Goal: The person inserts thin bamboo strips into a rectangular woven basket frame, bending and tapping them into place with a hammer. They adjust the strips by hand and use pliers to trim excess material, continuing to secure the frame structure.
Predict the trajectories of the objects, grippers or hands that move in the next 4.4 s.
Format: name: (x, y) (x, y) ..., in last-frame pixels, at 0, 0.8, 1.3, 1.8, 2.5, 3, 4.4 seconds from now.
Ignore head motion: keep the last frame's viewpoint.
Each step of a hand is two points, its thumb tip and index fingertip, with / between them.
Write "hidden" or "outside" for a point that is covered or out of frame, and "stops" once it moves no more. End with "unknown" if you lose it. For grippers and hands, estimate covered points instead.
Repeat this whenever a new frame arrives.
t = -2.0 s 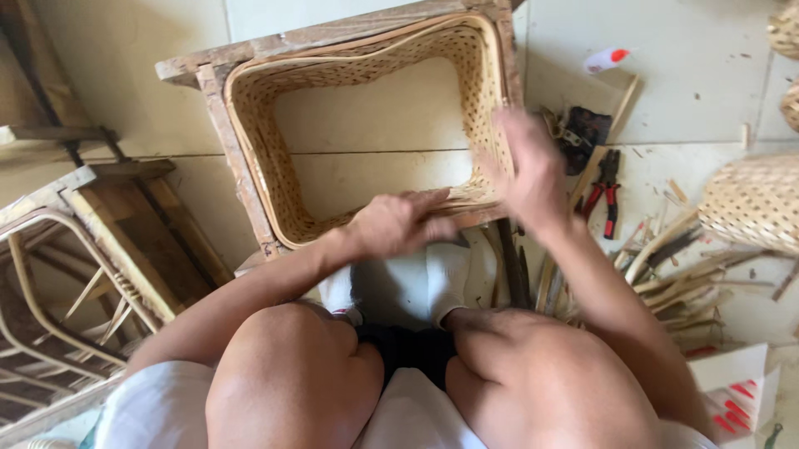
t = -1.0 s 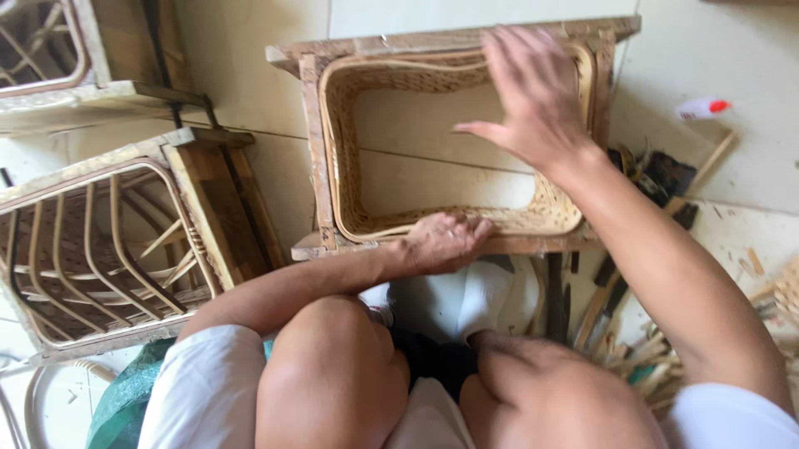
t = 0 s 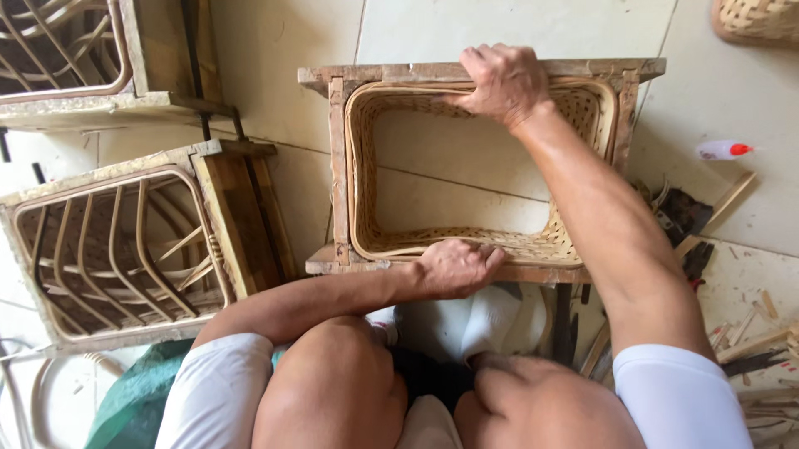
left hand: (484, 274)/(493, 258) (312, 156)/(284, 134) (393, 124)/(329, 71) (539, 112)/(502, 67) (523, 108)/(490, 67) (525, 108)/(493, 75) (354, 168)/(311, 124)
right hand: (440, 107)/(478, 75) (465, 246)/(470, 206) (398, 277)/(396, 215) (419, 290)/(425, 257) (433, 290)/(443, 254) (409, 140)/(392, 151) (584, 246)/(637, 217)

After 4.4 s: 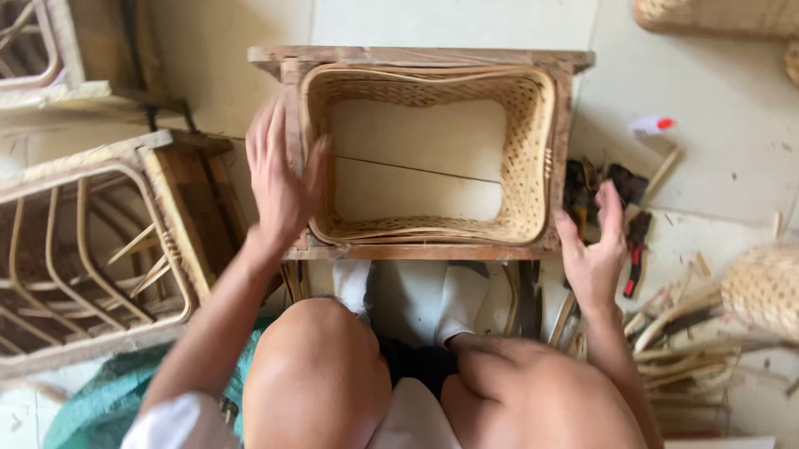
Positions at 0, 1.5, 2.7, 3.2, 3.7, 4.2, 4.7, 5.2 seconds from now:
dark metal hammer: (529, 299) (537, 271) (561, 244) (595, 226) (612, 207) (616, 105) (311, 140) (303, 148)
left hand: (327, 145)/(280, 96) (315, 186)/(308, 159) (464, 244)/(489, 204) (466, 238)/(490, 203) (461, 251)/(482, 203) (286, 172)/(278, 153) (279, 198)/(274, 178) (281, 198)/(275, 181)
right hand: (555, 211)/(600, 179) (531, 289)/(548, 282) (574, 270)/(573, 254) (597, 245)/(603, 224) (611, 224)/(609, 214) (609, 115)/(600, 127) (311, 158)/(283, 122) (304, 170)/(276, 136)

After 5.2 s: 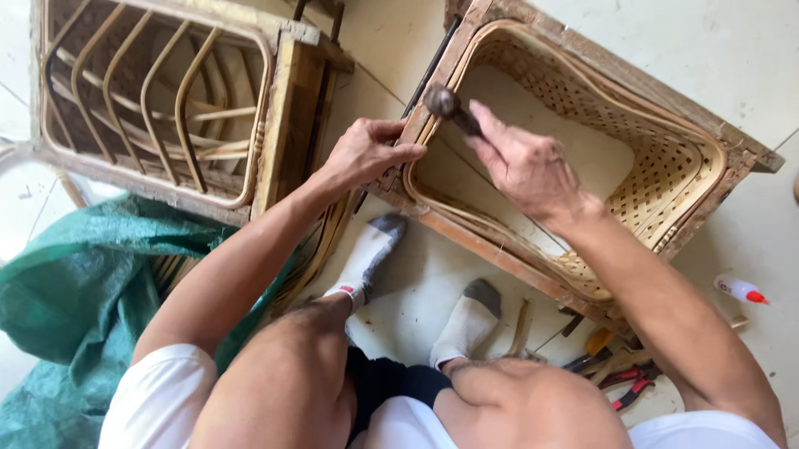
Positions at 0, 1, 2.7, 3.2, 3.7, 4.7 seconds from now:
dark metal hammer: (464, 121) (552, 352) (536, 373) stops
long bent bamboo strip: hidden (353, 233) (780, 181) (644, 174) (648, 180) (468, 106)
left hand: (421, 154)/(416, 133) (348, 279)/(343, 269) (454, 144)/(419, 90) (448, 116)/(436, 94) (447, 109)/(437, 83) (445, 116)/(466, 69)
right hand: (474, 147)/(474, 101) outside outside/(723, 0) (567, 32)/(560, 55) (511, 45)/(503, 23) (477, 101)/(468, 90)

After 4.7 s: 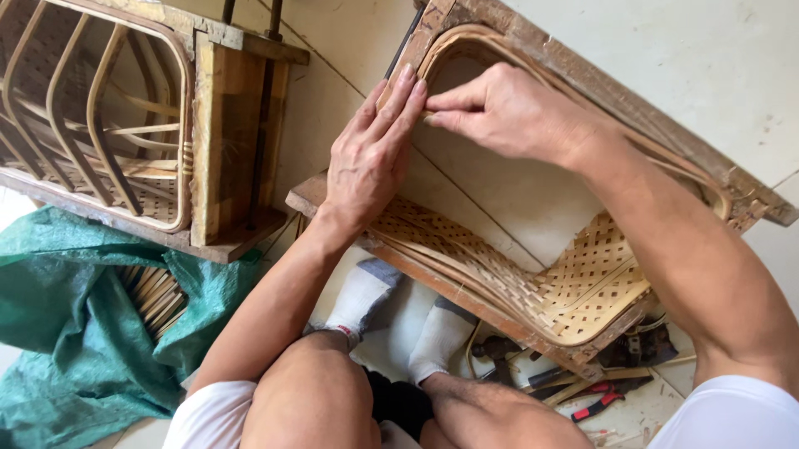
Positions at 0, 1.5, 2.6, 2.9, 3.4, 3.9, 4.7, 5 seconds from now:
dark metal hammer: (502, 364) (502, 364) (502, 364) (502, 364) (502, 364) (502, 364) (502, 369) (547, 413)
long bent bamboo strip: (431, 115) (595, 152) stops
long bent bamboo strip: hidden (543, 257) (421, 106) (413, 138) (418, 148) (528, 165) stops
left hand: (401, 134)/(421, 87) (455, 302)/(468, 290) (388, 147)/(367, 105) (384, 151)/(395, 111) (387, 159)/(411, 124) (393, 229)/(394, 194) (475, 314)/(505, 286) (475, 314)/(502, 287)
right hand: (435, 124)/(428, 104) (691, 245)/(672, 233) (449, 143)/(436, 110) (429, 165)/(415, 139) (432, 168)/(421, 149) (528, 234)/(550, 213) (500, 379)/(517, 375) (537, 432)/(538, 422)

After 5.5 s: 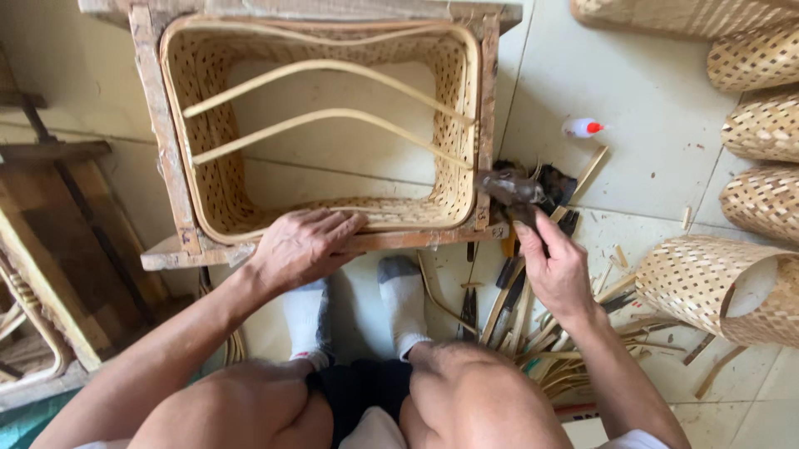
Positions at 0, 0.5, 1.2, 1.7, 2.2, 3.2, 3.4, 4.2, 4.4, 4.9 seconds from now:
dark metal hammer: (519, 207) (528, 133) (505, 54) (550, 265) (511, 288) (482, 292) stops
short bent bamboo strip: hidden hidden hidden hidden (223, 311) (502, 200) (495, 170) (463, 171) (456, 162) (459, 159)
left hand: (354, 256)/(358, 218) (356, 240)/(357, 196) (372, 51)/(335, 1) (284, 76)/outside (258, 325)/(234, 320) (408, 265)/(401, 188) (395, 261)/(395, 211) (383, 271)/(394, 244) (392, 273)/(397, 239) (429, 91)/(397, 47)
right hand: (523, 227)/(520, 209) (531, 146)/(524, 138) (502, 65)/(495, 62) (545, 266)/(543, 280) (507, 275)/(516, 272) (528, 101)/(530, 58) (531, 43)/(536, 5) (469, 113)/(477, 85) (456, 110)/(464, 82) (449, 112)/(455, 89)

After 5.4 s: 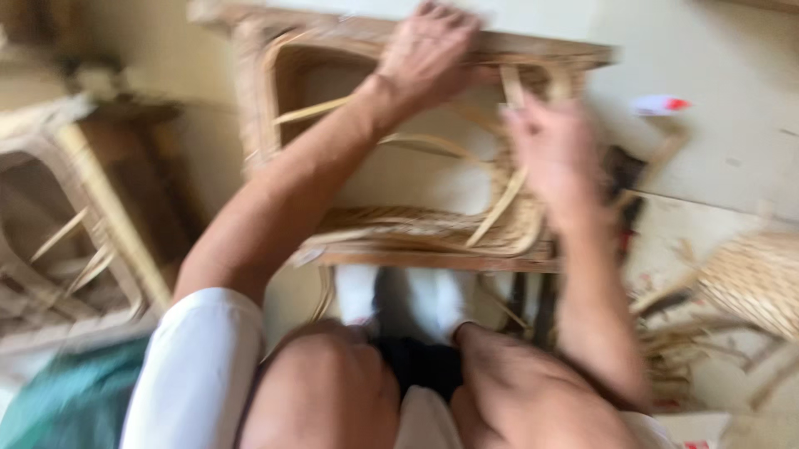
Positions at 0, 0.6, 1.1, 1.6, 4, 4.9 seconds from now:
short bent bamboo strip: (521, 168) (466, 191) stops
short bent bamboo strip: hidden (323, 284) (378, 178) (498, 217) (524, 153) (524, 153)
left hand: (497, 77)/(477, 14) (322, 278)/(321, 272) (343, 270)/(351, 239) (407, 275)/(412, 237) unknown
right hand: (510, 113)/(514, 102) (450, 177)/(439, 151) (351, 237)/(342, 187) (511, 91)/(511, 61) (529, 97)/(549, 71) (555, 125)/(563, 96)

